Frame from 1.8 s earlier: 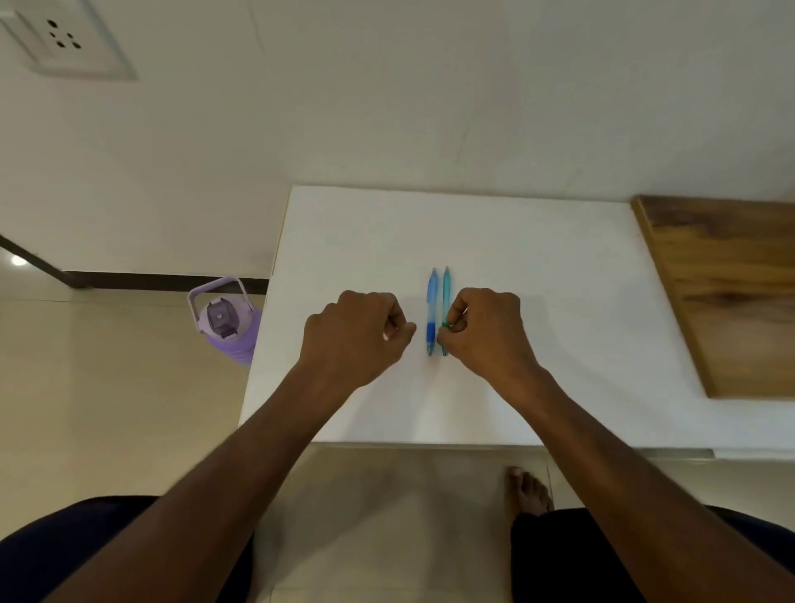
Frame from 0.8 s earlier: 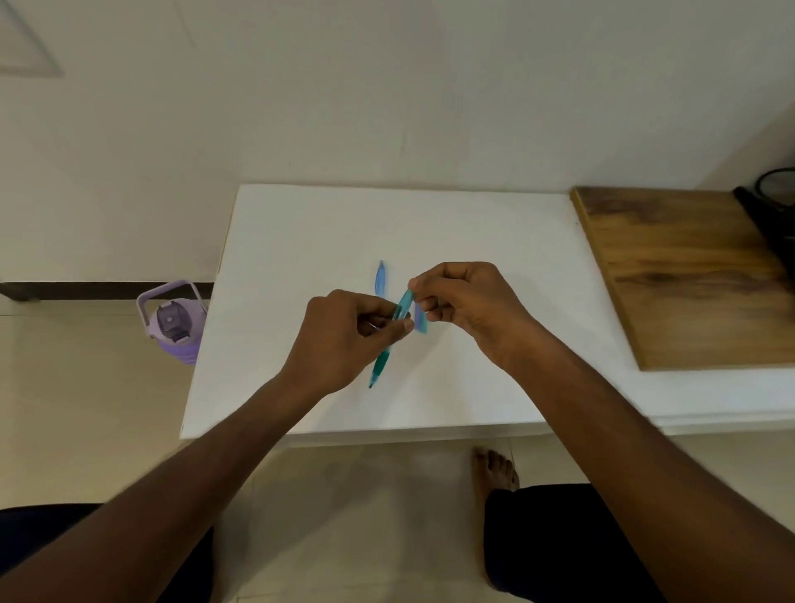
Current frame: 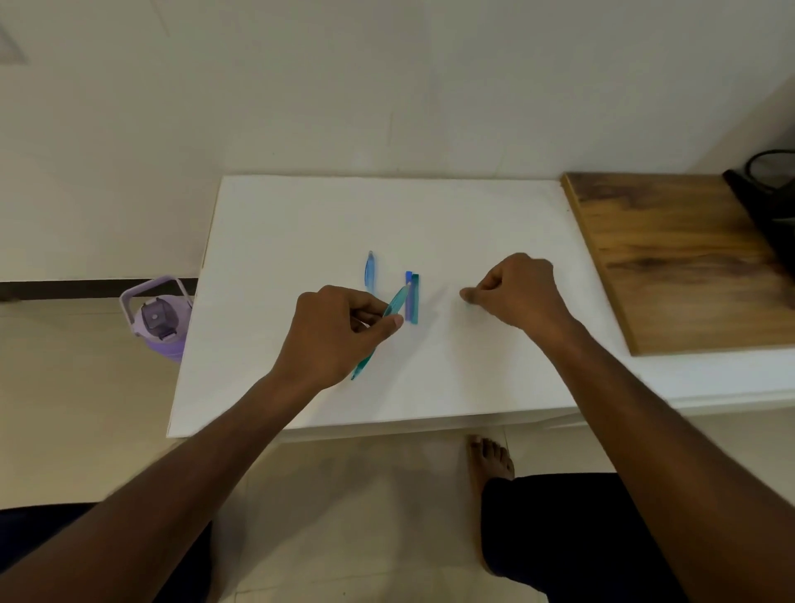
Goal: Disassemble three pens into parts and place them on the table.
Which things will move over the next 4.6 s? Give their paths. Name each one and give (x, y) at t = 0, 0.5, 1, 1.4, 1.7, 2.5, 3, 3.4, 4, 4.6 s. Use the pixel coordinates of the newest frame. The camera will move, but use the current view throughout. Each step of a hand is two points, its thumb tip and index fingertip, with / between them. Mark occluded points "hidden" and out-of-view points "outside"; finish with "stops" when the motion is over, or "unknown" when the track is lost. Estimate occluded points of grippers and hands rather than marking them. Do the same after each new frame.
teal mechanical pencil: (381, 328) (384, 327) (390, 323) (372, 336) (376, 357) (356, 370) stops
green lead refill case: (415, 300) (415, 300) (415, 300) (415, 300) (415, 300) (419, 303) (429, 311) (394, 308) (392, 325) (374, 305)
dark green case cap: (416, 277) (416, 277) (416, 277) (416, 277) (416, 277) (417, 280) (426, 296) (387, 278) (399, 297) (405, 316)
tiny pencil eraser: (409, 285) (414, 280) (420, 275) (450, 302) (468, 317) hidden hidden hidden hidden hidden
left hand: (396, 314)/(385, 305) (401, 312)/(387, 302) (408, 305)/(396, 296) (398, 318)/(381, 312) (400, 336)/(374, 321) (382, 310)/(351, 320) (374, 302)/(354, 306) (390, 293)/(384, 283) (398, 302)/(396, 301) (381, 284)/(372, 271)
right hand: (463, 289)/(483, 298) (412, 292)/(414, 293) (426, 274)/(423, 278) (468, 289)/(475, 288) (462, 315)/(479, 313) (424, 304)/(430, 300) (424, 330)/(446, 307) (385, 297)/(395, 310) (404, 284)/(406, 290) (417, 329)/(425, 327)

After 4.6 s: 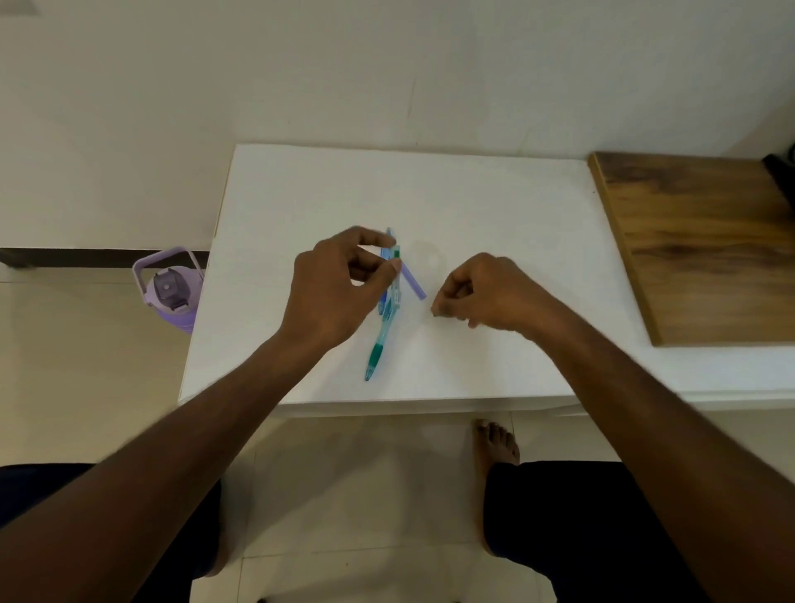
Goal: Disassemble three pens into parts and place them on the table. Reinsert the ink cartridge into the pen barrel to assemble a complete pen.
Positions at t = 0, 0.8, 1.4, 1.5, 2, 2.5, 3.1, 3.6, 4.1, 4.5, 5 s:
green lead refill case: (396, 276) (394, 272) (405, 282) (407, 282) (410, 283) (436, 242) (445, 241) (452, 260) (469, 324) stops
dark green case cap: (424, 296) (431, 320) stops
thin pencil lead: hidden hidden hidden hidden hidden (394, 238) (406, 234) (373, 222) (412, 297) (411, 292) (433, 259)
left hand: (398, 260)/(390, 246) (399, 244)/(397, 254) (299, 218)/(406, 212) (299, 218)/(406, 211) (296, 216)/(404, 209) (356, 219)/(382, 229) (392, 228)/(391, 233) (344, 202)/(341, 209) (407, 273)/(392, 272) (414, 280)/(395, 280) (398, 336)/(370, 338)
right hand: (433, 309)/(440, 307) (404, 263)/(413, 257) (388, 286)/(394, 272) (389, 286)/(396, 271) (394, 285)/(397, 270) (425, 239)/(428, 226) (434, 237)/(436, 225) (445, 253)/(454, 248) (435, 292)/(442, 282) (407, 298)/(412, 292) (435, 258)/(437, 264)

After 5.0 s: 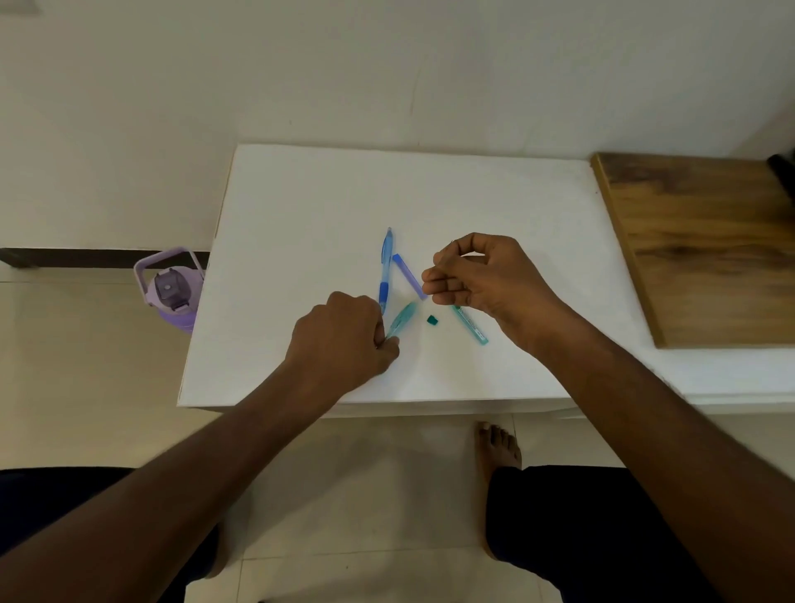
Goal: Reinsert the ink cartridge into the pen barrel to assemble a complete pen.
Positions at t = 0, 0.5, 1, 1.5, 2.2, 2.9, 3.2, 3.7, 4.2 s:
teal mechanical pencil: (391, 332) (396, 281) (404, 287) (402, 289) (406, 288) (399, 269) (392, 266) (402, 275) (396, 276)
tiny pencil eraser: (483, 298) (483, 298) (483, 298) (483, 298) (482, 298) (482, 298) (470, 278) (444, 232) hidden
thin pencil lead: (434, 258) (458, 224) (458, 226) (455, 225) hidden hidden hidden hidden hidden
left hand: (399, 336)/(371, 338) (408, 292)/(399, 289) (411, 292)/(401, 287) (410, 291)/(399, 284) (413, 289)/(403, 282) (398, 273)/(397, 265) (394, 270)/(397, 263) (403, 278)/(404, 267) (401, 274)/(402, 265)
right hand: (437, 257)/(438, 263) (454, 221)/(454, 227) (457, 226)/(456, 230) (451, 233)/(452, 235) (442, 233)/(440, 231) (483, 293)/(489, 293) (462, 238)/(459, 241) (456, 226)/(447, 231) (455, 233)/(452, 236)

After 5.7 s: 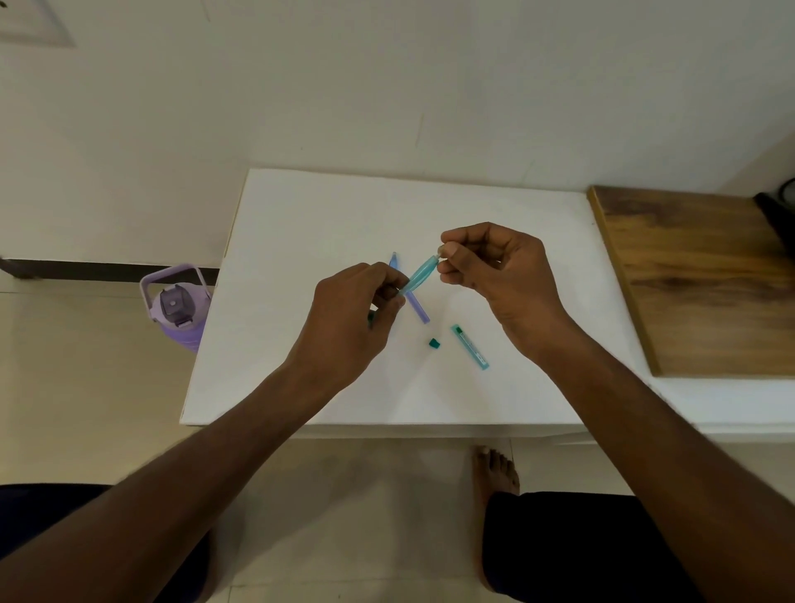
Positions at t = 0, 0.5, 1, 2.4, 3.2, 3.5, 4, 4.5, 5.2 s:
teal mechanical pencil: (399, 295) (407, 300) (517, 285) hidden hidden hidden hidden (500, 326) (500, 326)
blue mechanical pencil: (394, 261) (394, 261) (394, 261) (394, 261) (394, 261) (394, 261) (394, 261) (394, 261) (417, 299)
green lead refill case: (471, 347) (471, 347) (471, 347) (433, 295) (431, 313) (429, 316) (433, 322) (524, 284) hidden
dark green case cap: (434, 343) (434, 343) (434, 343) hidden hidden hidden (404, 313) (512, 270) hidden
translucent teal pencil cap: hidden hidden (501, 239) hidden hidden hidden hidden (480, 275) (480, 275)
translucent blue pencil cap: (395, 256) (395, 256) (395, 256) (395, 256) (395, 256) (395, 256) (395, 256) (395, 256) (437, 254)
left hand: (401, 298)/(401, 285) (403, 303)/(405, 288) (415, 319)/(424, 317) (392, 294)/(390, 288) (401, 292)/(400, 288) (397, 298)/(394, 292) (401, 309)/(400, 305) (393, 308)/(374, 287) (402, 322)/(385, 321)
right hand: (454, 249)/(449, 239) (442, 265)/(437, 255) (502, 253)/(505, 254) (423, 286)/(434, 282) (409, 307)/(416, 296) (406, 310)/(413, 300) (415, 319)/(412, 308) (507, 279)/(522, 269) (446, 250)/(438, 258)

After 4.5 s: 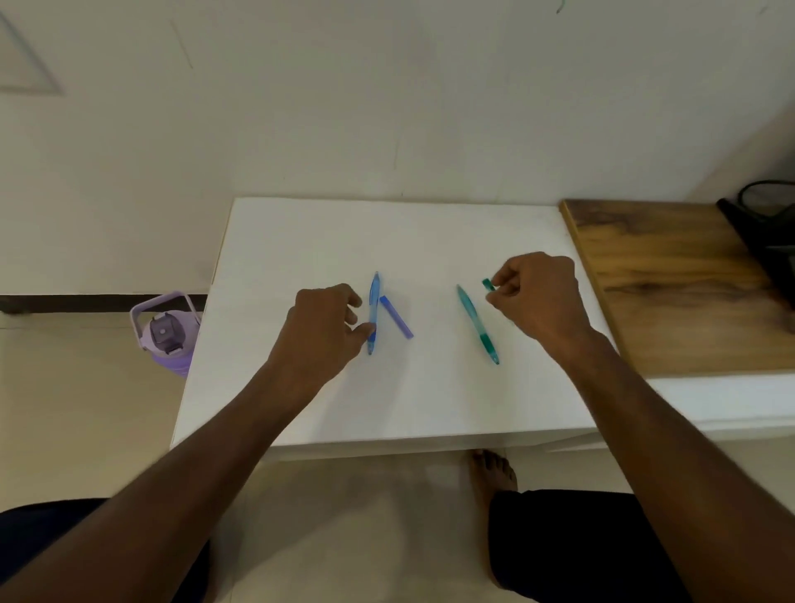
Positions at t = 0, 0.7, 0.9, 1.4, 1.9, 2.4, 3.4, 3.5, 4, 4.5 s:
blue mechanical pencil: (374, 313) (389, 318) (378, 330) (349, 350) (355, 353) (346, 350) (341, 347) (337, 345) (335, 344) (319, 314)
green lead refill case: (499, 296) hidden hidden hidden hidden hidden hidden hidden hidden (476, 320)
blue lead refill case: (396, 317) (396, 317) (396, 317) (396, 317) (396, 317) (396, 317) (396, 317) (396, 317) (396, 317) (377, 318)
dark green case cap: (488, 283) hidden hidden hidden hidden hidden hidden hidden hidden (477, 305)
translucent blue pencil cap: (376, 276) (415, 272) hidden hidden hidden hidden (440, 339) stops
tiny pencil eraser: hidden hidden hidden hidden (377, 299) hidden hidden (421, 317) (435, 337) (435, 337)
left hand: (377, 325)/(357, 306) (384, 338)/(367, 339) (376, 351)/(361, 348) (380, 307)/(381, 318) (380, 306)/(382, 317) (376, 301)/(371, 292) (377, 306)/(366, 309) (370, 299)/(361, 304) (367, 296)/(359, 302) (349, 285)/(344, 299)
right hand: (484, 292)/(498, 282) (423, 268)/(416, 275) (406, 272)/(405, 275) (381, 293)/(378, 293) (428, 291)/(434, 294) (408, 308)/(417, 303) (411, 267)/(407, 272) (422, 312)/(429, 314) (420, 303)/(432, 309) (390, 315)/(402, 308)

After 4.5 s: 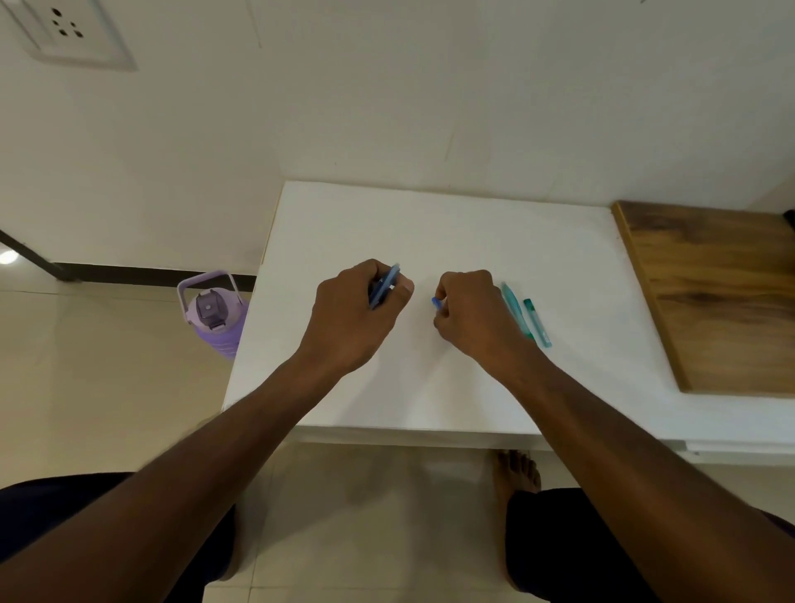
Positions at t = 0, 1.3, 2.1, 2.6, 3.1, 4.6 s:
blue mechanical pencil: (376, 300) (373, 295) (401, 287) (399, 354) stops
blue lead refill case: (440, 307) (412, 298) (449, 282) (463, 284) (410, 303) (459, 274)
blue case cap: (436, 301) hidden (449, 336) stops
left hand: (402, 273)/(394, 288) (409, 286)/(403, 289) (394, 264)/(416, 280) (415, 322)/(397, 319) (299, 225)/(403, 220) (379, 265)/(397, 260)
right hand: (432, 307)/(445, 301) (449, 313)/(458, 313) (442, 289)/(450, 279) (452, 291)/(453, 280) (420, 305)/(414, 299) (453, 268)/(453, 256)

